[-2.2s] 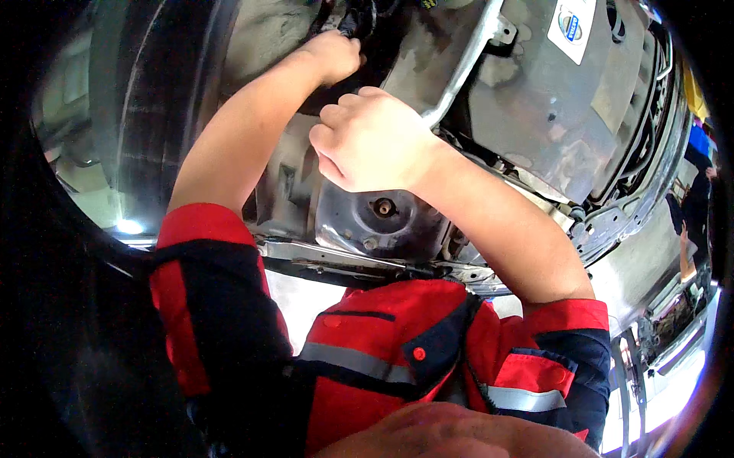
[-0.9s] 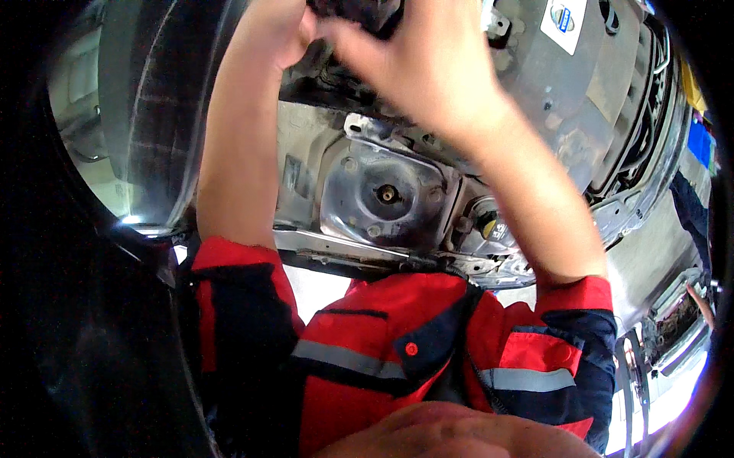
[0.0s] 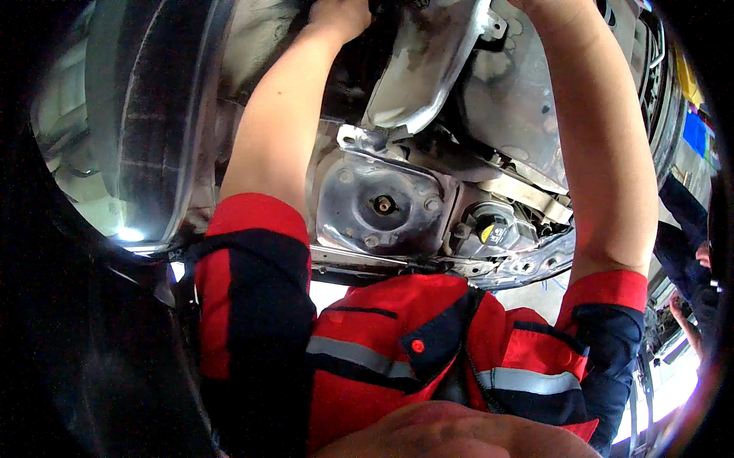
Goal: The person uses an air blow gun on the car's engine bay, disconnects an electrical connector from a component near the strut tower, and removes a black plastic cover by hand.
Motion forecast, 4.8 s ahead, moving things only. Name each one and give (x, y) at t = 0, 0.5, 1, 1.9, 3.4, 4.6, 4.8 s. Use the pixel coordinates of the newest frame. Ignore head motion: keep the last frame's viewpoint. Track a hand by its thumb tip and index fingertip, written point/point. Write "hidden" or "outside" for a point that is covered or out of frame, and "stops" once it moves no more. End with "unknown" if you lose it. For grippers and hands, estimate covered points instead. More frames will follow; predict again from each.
small black plastic cover: hidden hidden hidden hidden hidden (318, 31) (310, 56)
left hand: (366, 8)/outside outside (343, 5)/outside (276, 50)/(282, 39) (350, 34)/(338, 15) (293, 40)/(294, 27) (323, 61)/(290, 35)

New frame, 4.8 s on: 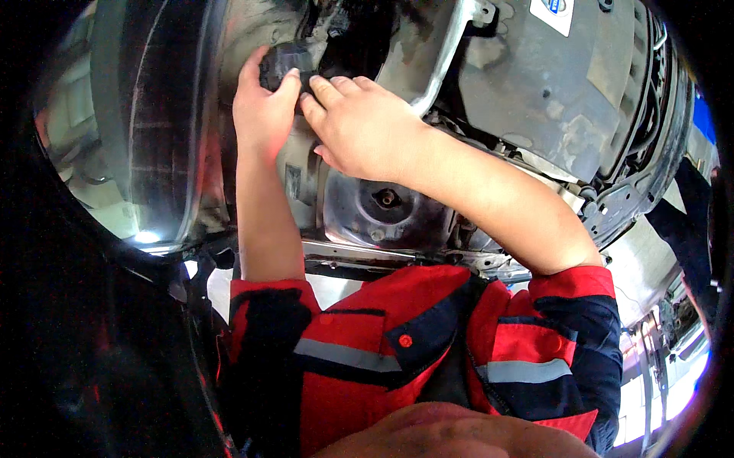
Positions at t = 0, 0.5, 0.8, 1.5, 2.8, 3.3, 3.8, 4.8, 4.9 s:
small black plastic cover: (287, 65) (332, 64) hidden hidden hidden hidden hidden hidden hidden
left hand: (299, 69)/(266, 46) (330, 85)/(320, 58) (322, 54)/(305, 50) (332, 118)/(310, 96) (452, 322)/(443, 310) (496, 324)/(484, 314) (552, 275)/(561, 261) (554, 216)/(564, 194) (554, 216)/(565, 196)
right hand: (324, 136)/(313, 89) (333, 140)/(338, 117) (344, 161)/(331, 141) (495, 304)/(497, 287) (430, 326)/(427, 325) (494, 331)/(490, 327) (477, 320)/(473, 317) (524, 307)/(520, 305) (522, 305)/(519, 302)

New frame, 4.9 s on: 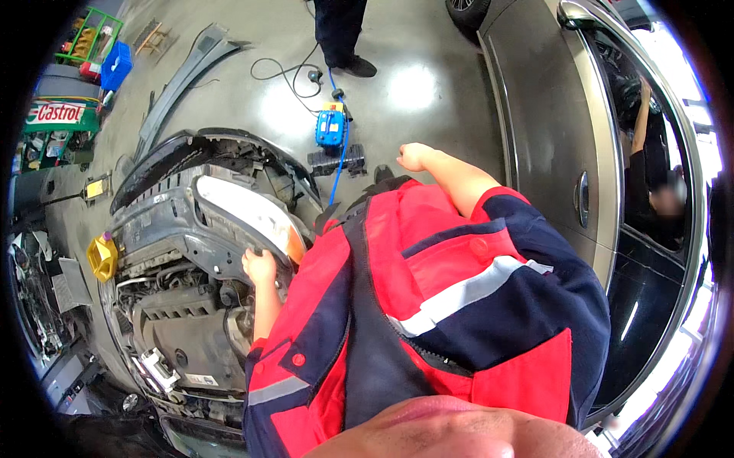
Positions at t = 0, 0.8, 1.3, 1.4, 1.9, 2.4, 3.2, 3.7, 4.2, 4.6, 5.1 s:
long ribbed black plastic panel: (337, 160) (337, 160) (337, 160) (338, 165) (338, 158) (337, 135) (232, 316) (236, 335) (273, 362) (291, 374) (315, 407)
left hand: (264, 251)/(247, 249) (262, 251)/(240, 255) (250, 266)/(230, 278) (246, 271)/(229, 283) (261, 264)/(247, 277) (264, 257)/(247, 268) (240, 314)/(242, 296) (245, 351)/(244, 339) (276, 368)/(269, 353) (297, 380)/(290, 366) (334, 405)/(337, 392)
right hand: (398, 161)/(404, 157) (376, 160)/(381, 155) (355, 144)/(362, 145) (354, 147)/(360, 147) (361, 146)/(367, 146) (351, 132)/(355, 136) (282, 289)/(280, 289) (381, 422)/(359, 432) (418, 432)/(404, 445) (438, 443)/(409, 449) (340, 378)/(329, 375)

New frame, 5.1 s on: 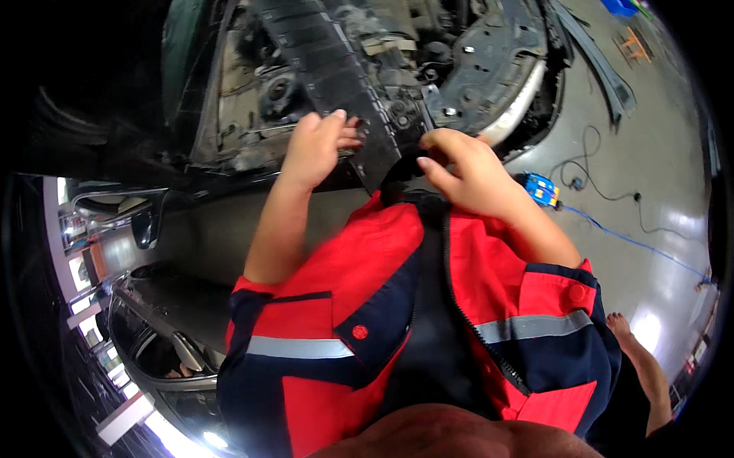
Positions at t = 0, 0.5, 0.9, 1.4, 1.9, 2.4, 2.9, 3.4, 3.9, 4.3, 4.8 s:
long ribbed black plastic panel: (329, 74) (331, 70) (270, 54) (234, 35) (247, 39) stops
left hand: (338, 108)/(348, 119) (321, 108)/(331, 117) (263, 73)/(266, 89) (217, 20)/(213, 29) (243, 15)/(241, 18) (243, 17)/(241, 21) (246, 16)/(244, 19) (241, 15)/(239, 19) (243, 16)/(240, 20) stops
right hand: (422, 164)/(428, 149) (317, 143)/(333, 130) (277, 107)/(287, 96) (308, 110)/(315, 104) (307, 74)/(308, 70) stops

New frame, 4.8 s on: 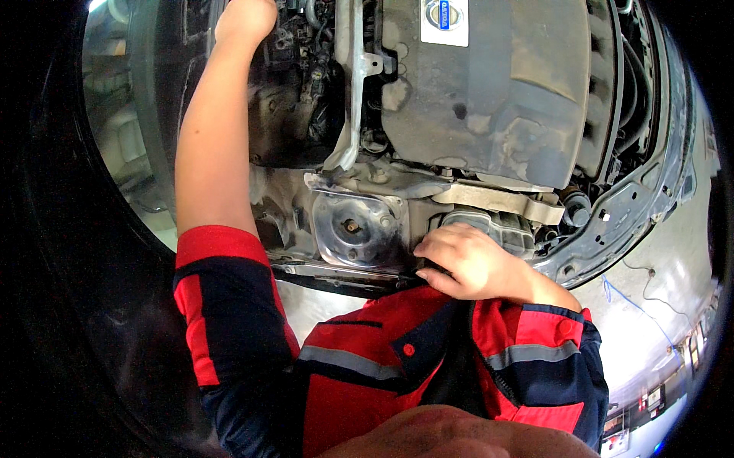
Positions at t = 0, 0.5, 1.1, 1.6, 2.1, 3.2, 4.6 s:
long ribbed black plastic panel: (279, 34) (275, 46) (289, 46) (308, 50) (269, 44) (281, 31) (284, 29)
left hand: outside/(253, 8) (258, 1)/(250, 11) (257, 2)/(250, 14) (308, 129)/(307, 124) stops
right hand: (426, 276)/(424, 255) (271, 146)/(302, 118) (260, 88)/(275, 80) (292, 63)/(299, 68) (252, 75)/(259, 73) (257, 66)/(266, 69) (264, 62)/(263, 63)

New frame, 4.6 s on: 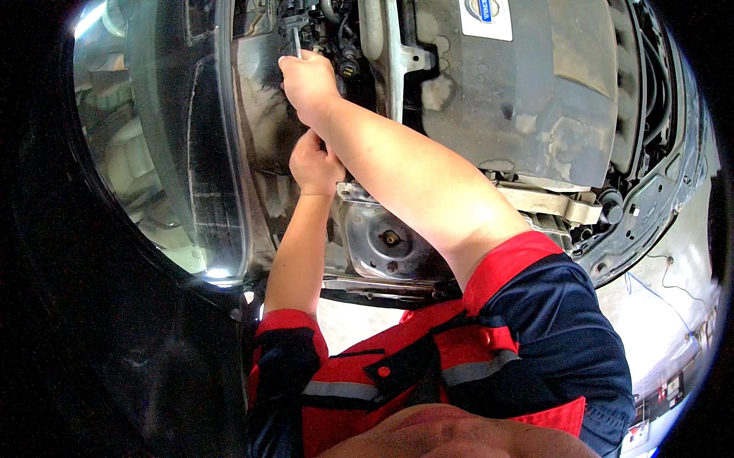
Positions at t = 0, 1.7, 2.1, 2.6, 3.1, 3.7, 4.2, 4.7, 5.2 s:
long ribbed black plastic panel: (298, 25) outside outside outside outside outside outside outside outside
left hand: (337, 131)/(329, 133) (330, 133)/(328, 134) (331, 133)/(329, 131) (331, 132)/(329, 131) (332, 130)/(330, 130) (332, 131)/(330, 130) (334, 131)/(330, 130) (307, 30)/(278, 26) (293, 11)/(276, 21)

